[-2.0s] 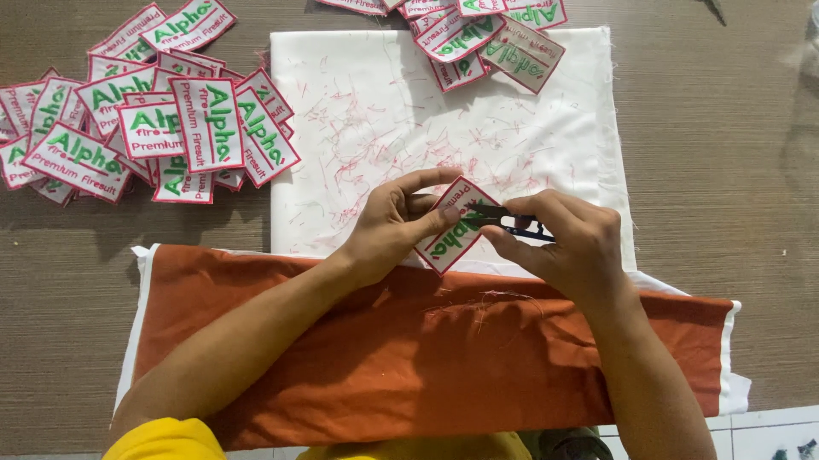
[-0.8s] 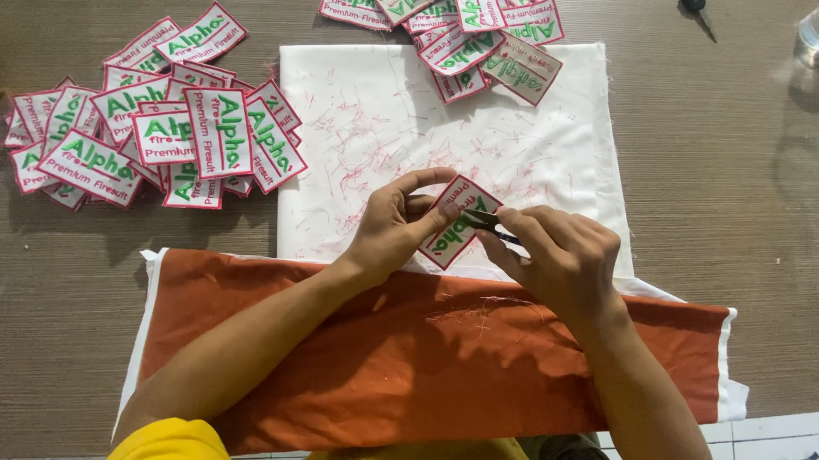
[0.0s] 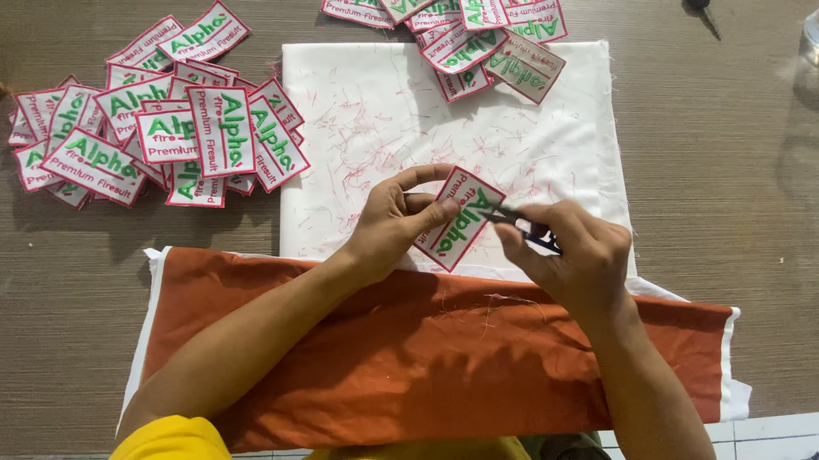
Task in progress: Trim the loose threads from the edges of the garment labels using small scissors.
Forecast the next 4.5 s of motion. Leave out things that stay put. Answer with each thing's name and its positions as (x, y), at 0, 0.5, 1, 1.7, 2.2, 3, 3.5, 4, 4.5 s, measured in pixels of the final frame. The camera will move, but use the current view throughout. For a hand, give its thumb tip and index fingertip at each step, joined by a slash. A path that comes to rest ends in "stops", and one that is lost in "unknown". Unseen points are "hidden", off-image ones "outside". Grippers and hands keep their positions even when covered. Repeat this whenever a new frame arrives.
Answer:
red-bordered Alpha garment label: (458, 217) (458, 215) (456, 212) (461, 222) (458, 215) (470, 226) (470, 223) (445, 201) (466, 205)
small dark thread snips: (517, 224) (506, 226) (520, 226) (507, 230) (504, 228) (569, 194) (531, 207) (508, 238) (495, 224)
left hand: (457, 205)/(454, 173) (456, 205)/(452, 173) (455, 202)/(448, 169) (463, 210)/(458, 173) (456, 208)/(449, 159) (468, 208)/(474, 190) (470, 208)/(472, 187) (441, 205)/(439, 185) (458, 212)/(454, 193)
right hand: (498, 225)/(521, 213) (495, 227)/(517, 218) (497, 228)/(520, 214) (482, 232)/(507, 219) (484, 226)/(506, 216) (531, 183)/(529, 174) (475, 225)/(498, 196) (483, 237)/(499, 227) (471, 218)/(493, 215)

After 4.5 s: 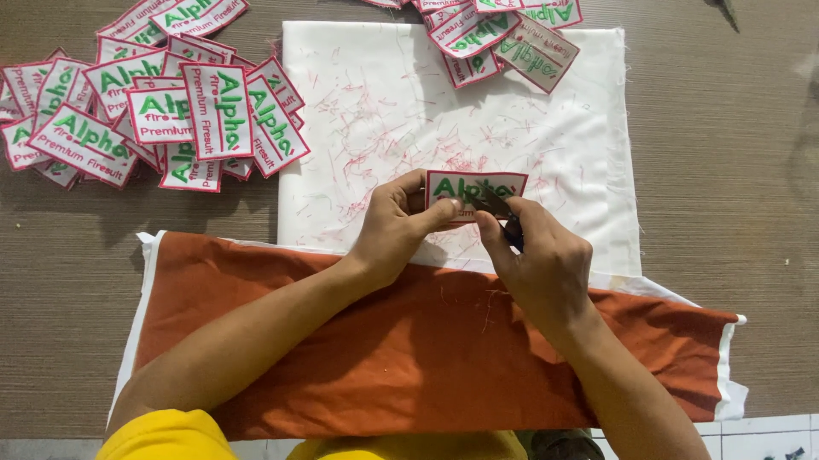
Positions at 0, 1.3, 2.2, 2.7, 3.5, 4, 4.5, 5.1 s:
red-bordered Alpha garment label: (475, 197) (482, 223) (492, 195) (474, 205) (469, 208) (469, 210) (470, 212) (489, 209)
small dark thread snips: (504, 217) (537, 185) (532, 195) (527, 208) (509, 211) (522, 225) (530, 217) (546, 208)
left hand: (466, 203)/(463, 184) (485, 220)/(492, 210) (479, 212)/(484, 195) (469, 208)/(473, 184) (460, 205)/(468, 192) (460, 200)/(469, 193) (463, 201)/(470, 196) (475, 214)/(482, 201)
right hand: (479, 211)/(502, 208) (512, 187)/(504, 196) (512, 195)/(509, 198) (511, 204)/(527, 198) (486, 209)/(520, 198) (493, 213)/(514, 211) (502, 215)/(529, 205) (512, 191)/(510, 195)

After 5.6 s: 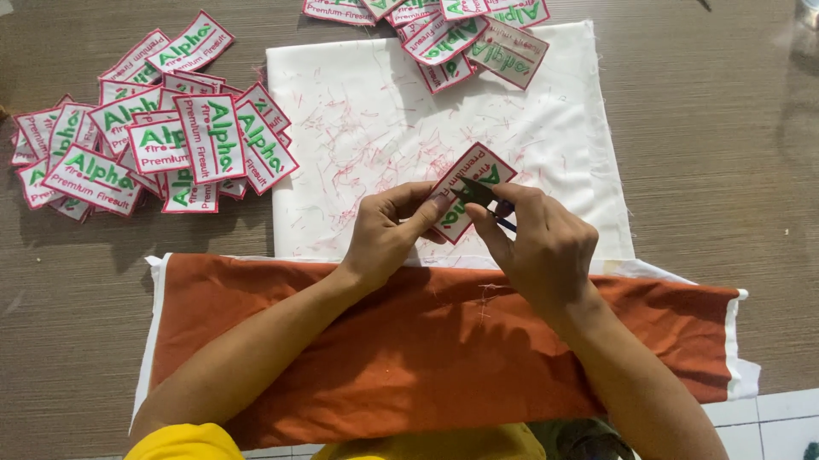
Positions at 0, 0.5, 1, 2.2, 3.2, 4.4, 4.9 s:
red-bordered Alpha garment label: (470, 192) (471, 196) (473, 194) (474, 198) (479, 199) (483, 205) (480, 219)
small dark thread snips: (491, 202) (497, 197) (490, 207) (499, 217) (499, 207) (504, 211) (510, 217)

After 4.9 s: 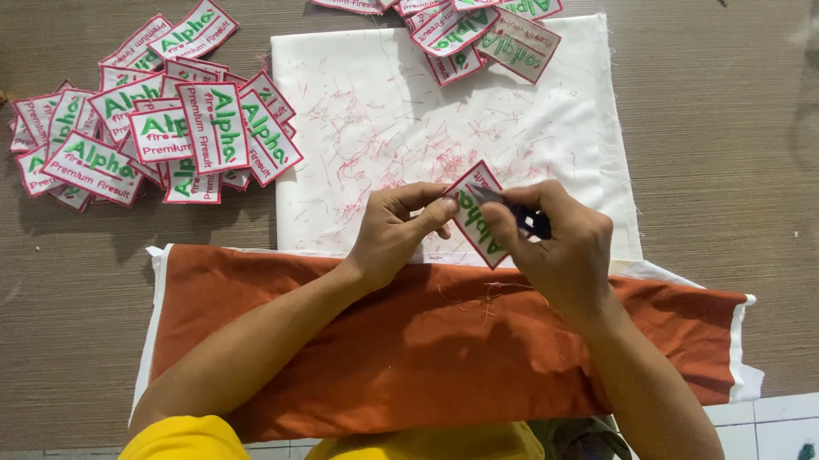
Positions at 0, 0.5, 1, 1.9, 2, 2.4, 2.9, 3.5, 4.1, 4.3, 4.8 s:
red-bordered Alpha garment label: (486, 213) (488, 219) (485, 242) (462, 223) (463, 224) (462, 225) (474, 221) (482, 191) (475, 199) (463, 186) (488, 172)
small dark thread snips: (517, 212) (516, 211) (557, 201) (521, 206) (527, 207) (524, 208) (537, 198) (552, 181) (539, 189) (598, 155) (550, 174)
left hand: (452, 201)/(461, 188) (455, 207)/(462, 192) (461, 228)/(474, 212) (450, 210)/(456, 188) (447, 211)/(455, 189) (450, 208)/(455, 190) (453, 207)/(458, 190) (456, 192)/(456, 179) (462, 213)/(449, 189) (458, 203)/(448, 172) (420, 167)/(426, 168)
right hand: (486, 207)/(511, 194) (488, 205)/(506, 197) (500, 209)/(508, 186) (498, 193)/(517, 200) (496, 195)/(520, 198) (493, 199)/(519, 197) (496, 207)/(520, 192) (521, 167)/(514, 177) (476, 202)/(528, 171) (570, 142)/(555, 148) (521, 163)/(515, 195)

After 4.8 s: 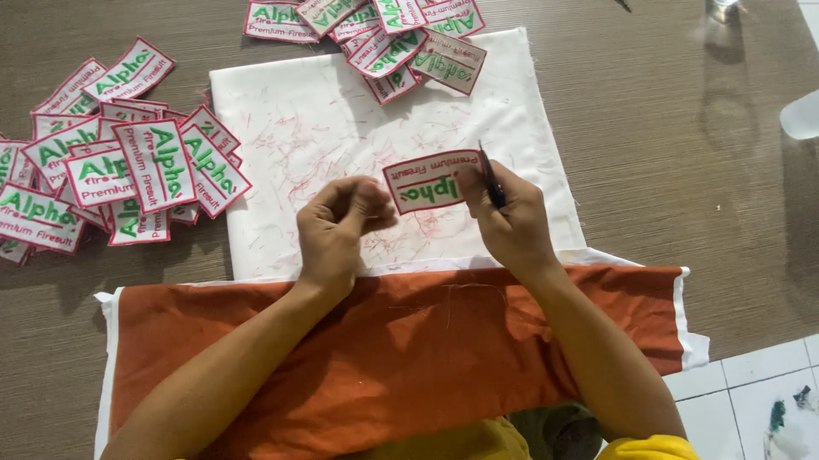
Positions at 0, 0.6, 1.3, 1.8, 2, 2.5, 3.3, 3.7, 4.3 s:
red-bordered Alpha garment label: (434, 181) (414, 191) (415, 202) (418, 240) (409, 227) (406, 223) (424, 210) (484, 152) (393, 195)
small dark thread snips: (490, 178) (534, 160) (493, 183) (472, 200) (486, 205) (460, 220) (487, 199) (556, 142) (434, 257)
left hand: (370, 184)/(377, 184) (398, 196)/(401, 191) (406, 207)/(406, 197) (418, 233)/(420, 216) (412, 226)/(416, 222) (399, 233)/(406, 233) (430, 237)/(418, 204) (434, 250)/(408, 243) (393, 182)/(394, 174)
right hand: (462, 170)/(462, 201) (503, 149)/(496, 118) (454, 180)/(457, 177) (445, 197)/(441, 200) (454, 187)/(454, 189) (434, 226)/(451, 216) (462, 189)/(461, 187) (546, 131)/(529, 147) (417, 233)/(412, 234)

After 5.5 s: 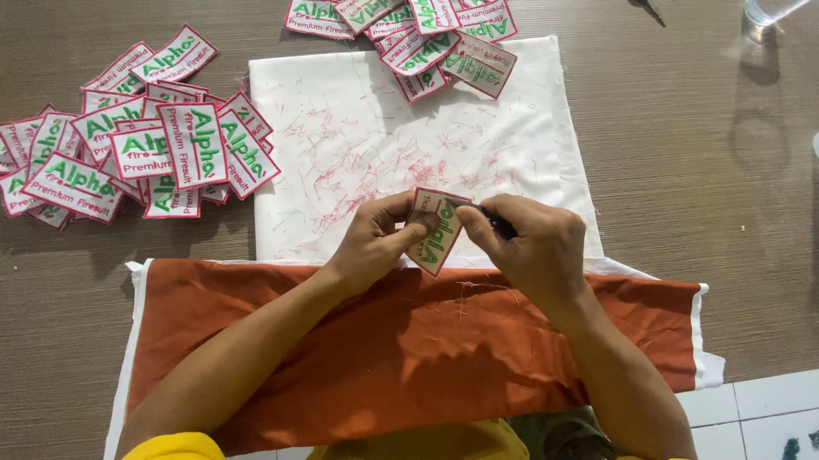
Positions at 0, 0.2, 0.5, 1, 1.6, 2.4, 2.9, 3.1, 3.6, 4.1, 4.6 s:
red-bordered Alpha garment label: (436, 230) (444, 239) (445, 240) (427, 207) (433, 208) (423, 233) (422, 235) (424, 233) (427, 234) (430, 234) (440, 252)
small dark thread snips: (493, 220) (505, 202) (560, 173) (510, 189) (496, 202) (485, 217) (490, 219) (494, 215) (492, 219) (486, 217) (475, 212)
left hand: (434, 219)/(442, 212) (439, 228)/(447, 222) (442, 231)/(450, 220) (426, 196)/(432, 184) (433, 202)/(428, 162) (428, 218)/(432, 208) (429, 216)/(435, 203) (430, 214)/(436, 199) (433, 216)/(437, 204) (437, 214)/(444, 208) (445, 237)/(448, 231)
right hand: (464, 208)/(482, 217) (459, 229)/(476, 187) (536, 164)/(530, 159) (493, 177)/(460, 188) (452, 212)/(465, 203) (464, 205)/(471, 228) (470, 207)/(477, 232) (477, 207)/(485, 228) (472, 204)/(485, 229) (465, 204)/(479, 224) (445, 212)/(453, 208)

